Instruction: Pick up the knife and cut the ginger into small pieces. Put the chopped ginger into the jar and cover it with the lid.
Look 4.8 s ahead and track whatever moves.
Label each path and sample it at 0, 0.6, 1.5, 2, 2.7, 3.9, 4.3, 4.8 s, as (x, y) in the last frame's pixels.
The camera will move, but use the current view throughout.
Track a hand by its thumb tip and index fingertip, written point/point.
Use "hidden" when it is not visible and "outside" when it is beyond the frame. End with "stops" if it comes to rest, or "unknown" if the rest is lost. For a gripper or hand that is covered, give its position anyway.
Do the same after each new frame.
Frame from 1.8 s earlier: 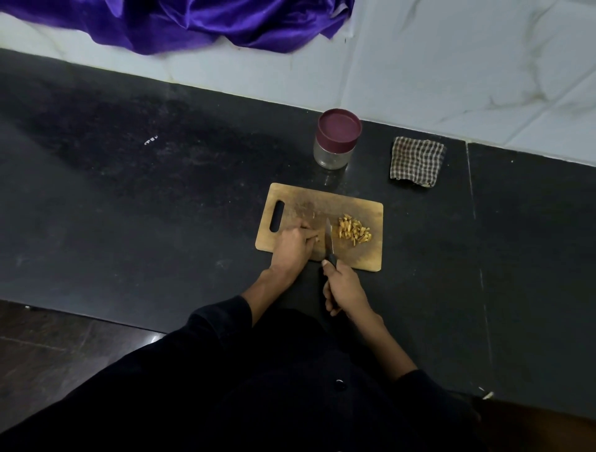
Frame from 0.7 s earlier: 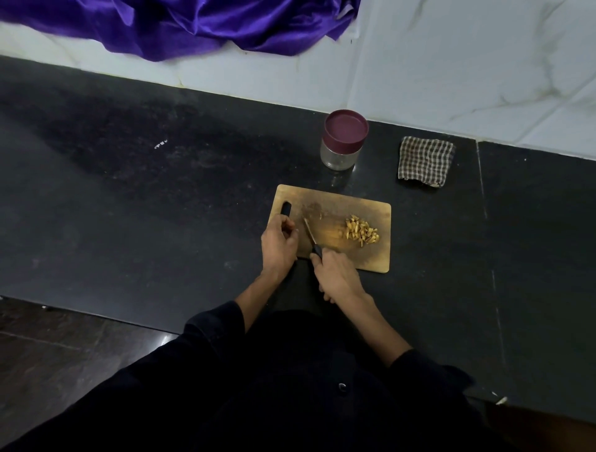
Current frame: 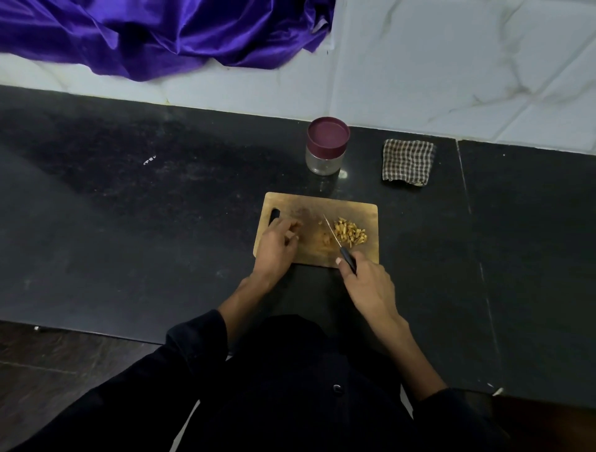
black-handled knife: (342, 249) (346, 259) (353, 247) (380, 254) (402, 248) hidden hidden (402, 247)
clear jar: (324, 158) (324, 158) (324, 158) (324, 158) (324, 158) (323, 159) (312, 168) (318, 236)
maroon jar lid: (328, 136) (328, 136) (328, 136) (328, 136) (328, 136) (323, 134) (336, 165) (347, 238)
left hand: (293, 236)/(301, 224) (305, 246)/(330, 227) (299, 233)/(314, 217) (318, 239)/(329, 226) (333, 245)/(345, 228) (303, 167)/(291, 143) (292, 157)/(282, 151) (318, 208)/(324, 211)
right hand: (339, 258)/(345, 262) (344, 268)/(351, 268) (351, 255)/(355, 259) (382, 258)/(379, 258) (398, 252)/(406, 252) (307, 148)/(324, 117) (329, 155)/(336, 158) (341, 231)/(341, 217)

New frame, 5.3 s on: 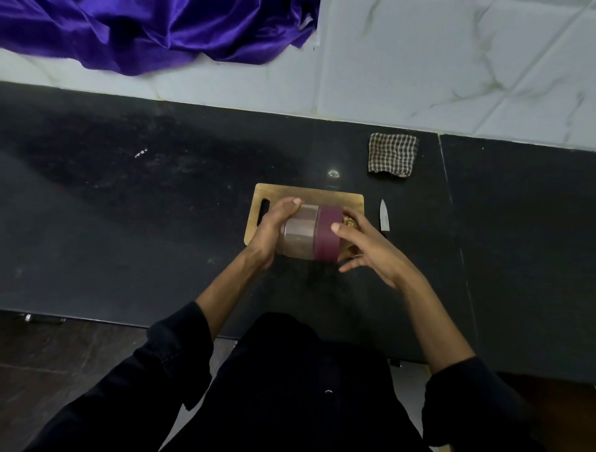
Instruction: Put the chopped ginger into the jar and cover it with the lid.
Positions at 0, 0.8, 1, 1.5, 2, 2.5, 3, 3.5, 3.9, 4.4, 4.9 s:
chopped ginger: (349, 222) (349, 222) (349, 222) (349, 222) (349, 222) (349, 222) (349, 222) (349, 222) (349, 222) (324, 219) (328, 216)
clear jar: (302, 231) (302, 230) (304, 229) (324, 237) (364, 247) (349, 233) (303, 200) (287, 204) stops
maroon jar lid: (329, 234) (331, 231) (336, 230) (416, 262) (432, 265) (441, 271) stops
left hand: (299, 201)/(305, 208) (301, 200)/(308, 208) (300, 199)/(313, 209) (319, 207)/(330, 216) (369, 218)/(379, 233) (345, 201)/(357, 214) (301, 219)/(286, 183) (296, 228)/(278, 180) (291, 230)/(275, 181) (293, 225)/(282, 181) (292, 228)/(281, 180)
right hand: (330, 231)/(335, 207) (336, 220)/(340, 203) (336, 238)/(344, 203) (402, 274)/(431, 239) (416, 277)/(443, 246) (376, 228)/(393, 205) (295, 212)/(323, 176) (320, 203)/(334, 183) (346, 235)/(352, 218) (327, 217)/(324, 212) (338, 203)/(340, 196)

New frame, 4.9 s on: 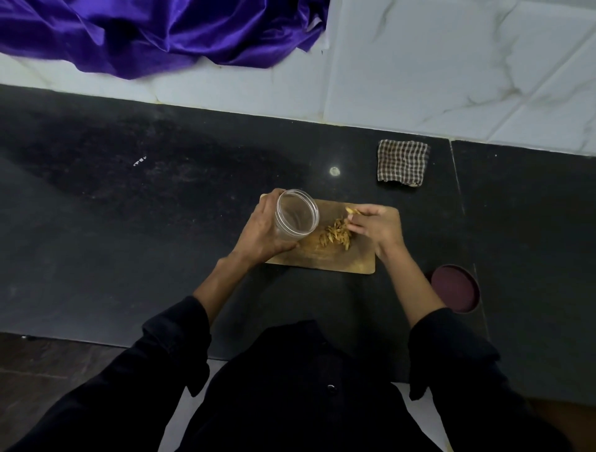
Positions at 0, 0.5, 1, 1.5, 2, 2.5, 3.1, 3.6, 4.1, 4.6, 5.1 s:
chopped ginger: (338, 232) (328, 236) (328, 239) (339, 233) (293, 219) (330, 234) (288, 222) stops
left hand: (300, 245)/(289, 195) (299, 245)/(289, 196) (300, 244)/(290, 197) (298, 245)/(288, 196) (297, 244)/(286, 195) (294, 245)/(279, 196) stops
right hand: (348, 218)/(350, 210) (315, 203)/(308, 190) (334, 240)/(327, 219) (348, 218)/(346, 209) (297, 198)/(288, 196) (342, 227)/(336, 212) (319, 250)/(316, 244) (337, 234)/(337, 218) (335, 248)/(325, 235) (341, 215)/(341, 209) (318, 191)/(311, 184)

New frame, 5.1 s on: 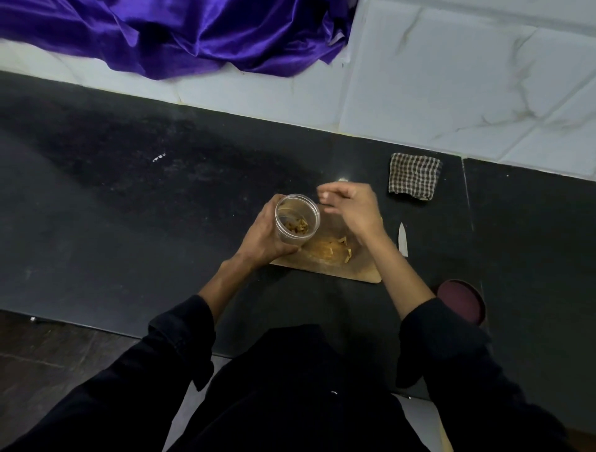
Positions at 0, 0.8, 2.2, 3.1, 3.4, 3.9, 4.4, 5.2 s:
chopped ginger: (297, 226) (297, 226) (298, 226) (316, 232) (362, 246) (410, 268) (367, 253) hidden
clear jar: (296, 222) (296, 220) (296, 221) (316, 226) (365, 241) (412, 263) (368, 247) (297, 220)
maroon jar lid: (461, 303) (461, 303) (461, 303) (461, 303) (461, 303) (451, 300) (438, 259) (317, 212)
left hand: (303, 247)/(293, 201) (303, 249)/(293, 202) (303, 248)/(292, 200) (321, 255)/(316, 207) (367, 274)/(370, 220) (405, 294)/(409, 230) (369, 278)/(360, 222) (301, 248)/(295, 188)
right hand: (331, 197)/(324, 190) (351, 259)/(349, 247) (344, 234)/(341, 232) (333, 215)/(330, 212) (408, 255)/(414, 243) (432, 319)/(453, 275) (424, 259)/(444, 229) (313, 221)/(315, 181)

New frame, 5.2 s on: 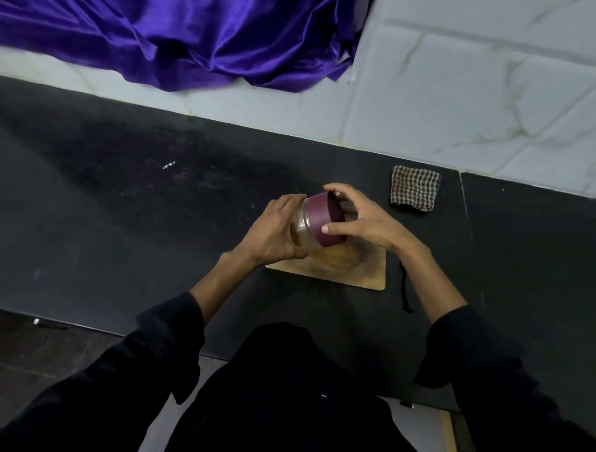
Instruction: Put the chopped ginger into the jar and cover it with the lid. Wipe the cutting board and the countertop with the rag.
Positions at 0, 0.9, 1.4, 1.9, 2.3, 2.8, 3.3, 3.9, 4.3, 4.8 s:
clear jar: (305, 226) (310, 227) (312, 228) (310, 229) (311, 235) (319, 228) (339, 173) stops
maroon jar lid: (326, 218) (329, 224) (331, 223) (331, 226) (331, 230) (336, 216) (347, 152) stops
left hand: (309, 253)/(304, 195) (313, 254)/(312, 197) (316, 255)/(315, 198) (314, 257)/(314, 200) (319, 264)/(315, 206) (330, 249)/(320, 197) (331, 190)/(318, 146) (313, 190)/(311, 181) (358, 216)/(359, 202) (395, 213)/(400, 189)
right hand: (322, 227)/(323, 189) (332, 216)/(336, 195) (333, 222)/(338, 195) (331, 235)/(338, 196) (323, 253)/(331, 202) (326, 230)/(348, 190) (332, 168)/(358, 136) (342, 173)/(364, 148) (395, 217)/(397, 206) (438, 200)/(442, 201)

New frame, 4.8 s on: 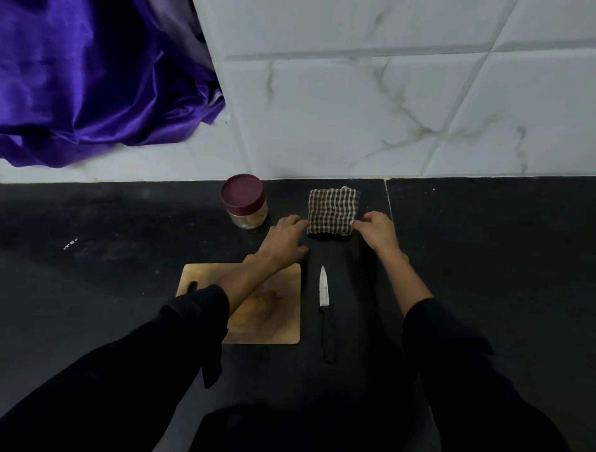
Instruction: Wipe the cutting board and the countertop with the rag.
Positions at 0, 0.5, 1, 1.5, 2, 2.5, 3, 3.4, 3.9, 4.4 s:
checkered rag: (332, 212) (327, 211) (322, 228) (231, 315) (243, 308) (210, 275) (113, 255) (142, 299) (119, 300) (146, 254)
wooden cutting board: (237, 303) (237, 303) (237, 303) (237, 303) (245, 297) (225, 295) (182, 284) (143, 261) (136, 258) (144, 253)
left hand: (305, 249)/(308, 220) (299, 243)/(302, 220) (280, 259)/(284, 233) (199, 301)/(206, 284) (187, 293)/(175, 289) (160, 281)/(163, 271) (104, 276)/(113, 262) (60, 273)/(69, 258) (52, 269)/(57, 255) (62, 268)/(68, 253)
right hand: (352, 223)/(360, 221) (347, 206)/(350, 202) (341, 221)/(330, 220) (226, 296)/(232, 292) (250, 293)/(250, 292) (209, 278)/(220, 258) (142, 264)/(108, 251) (175, 289)/(136, 285) (141, 294)/(117, 285) (163, 268)/(154, 255)

